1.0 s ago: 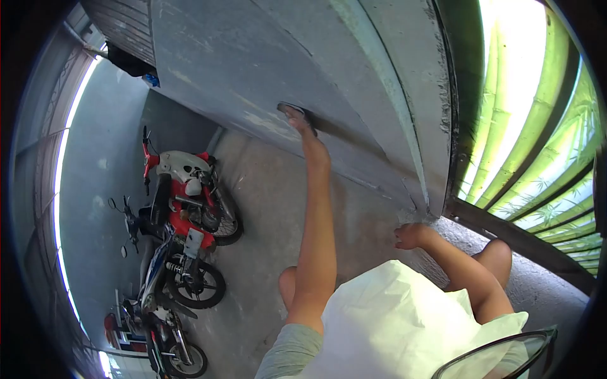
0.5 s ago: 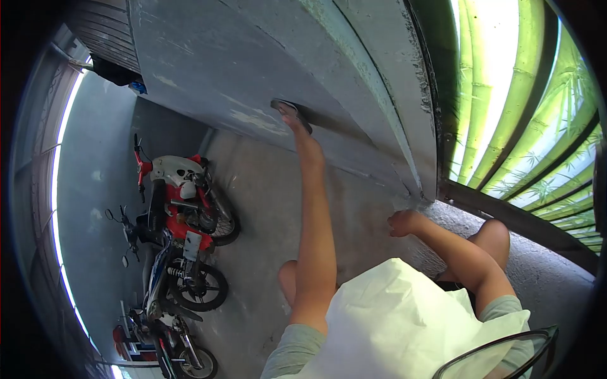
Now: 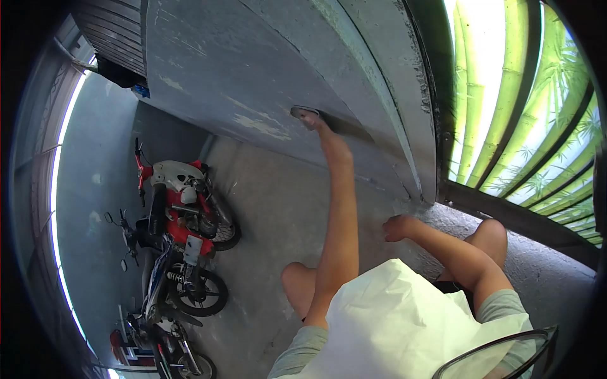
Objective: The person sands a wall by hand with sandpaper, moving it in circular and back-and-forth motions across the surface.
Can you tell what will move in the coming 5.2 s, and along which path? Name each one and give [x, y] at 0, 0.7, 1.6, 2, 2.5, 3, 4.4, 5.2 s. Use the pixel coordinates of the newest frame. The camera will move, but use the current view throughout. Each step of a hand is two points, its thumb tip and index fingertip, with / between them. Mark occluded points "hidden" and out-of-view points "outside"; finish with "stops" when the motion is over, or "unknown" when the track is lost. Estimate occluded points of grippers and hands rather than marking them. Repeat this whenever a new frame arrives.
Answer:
gray folded sandpaper: [306, 114] [320, 118] [338, 123] [327, 117] [312, 111] [297, 104] [357, 139] [358, 137]
left hand: [310, 121]/[308, 111] [325, 127]/[313, 117] [348, 130]/[325, 117] unknown

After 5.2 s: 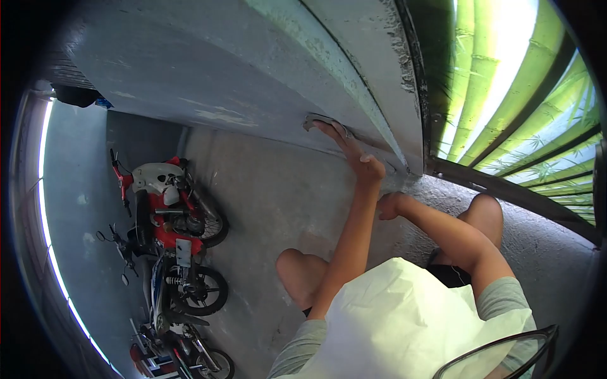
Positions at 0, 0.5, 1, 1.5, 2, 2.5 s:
gray folded sandpaper: [324, 124] [321, 124] [327, 125] [327, 123] [318, 120] [302, 108]
left hand: [366, 159]/[329, 120] [361, 147]/[329, 111] [368, 148]/[332, 115] [369, 145]/[337, 112] [361, 145]/[333, 107] [347, 137]/[322, 98]
right hand: [380, 219]/[384, 211] [382, 230]/[379, 220] [387, 230]/[385, 219] [375, 235]/[372, 223] [370, 278]/[378, 261] [361, 294]/[371, 273]

